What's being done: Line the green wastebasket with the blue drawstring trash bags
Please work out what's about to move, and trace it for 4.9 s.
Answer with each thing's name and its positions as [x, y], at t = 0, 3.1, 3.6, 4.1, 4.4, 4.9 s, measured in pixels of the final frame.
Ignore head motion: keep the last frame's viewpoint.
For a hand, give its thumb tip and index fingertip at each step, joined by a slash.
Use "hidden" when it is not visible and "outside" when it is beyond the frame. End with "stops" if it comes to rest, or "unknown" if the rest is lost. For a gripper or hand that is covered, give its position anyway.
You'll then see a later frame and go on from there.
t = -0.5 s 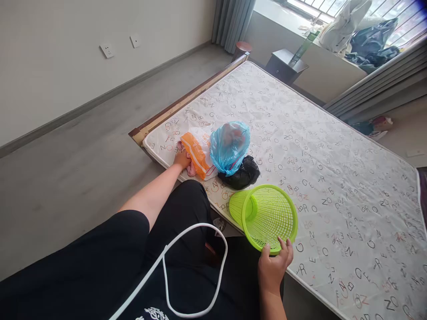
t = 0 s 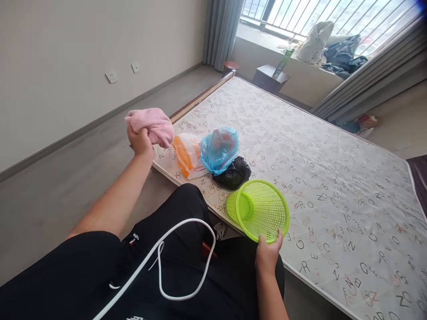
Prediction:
green mesh wastebasket: [258, 210] [264, 225] [266, 234] [275, 215] stops
pink cloth: [152, 125] hidden hidden [254, 210] [180, 167] [168, 155]
left hand: [145, 130]/[139, 120] [240, 229]/[242, 208] [248, 224]/[248, 208] [239, 204]/[243, 198] [183, 166]/[183, 158] unknown

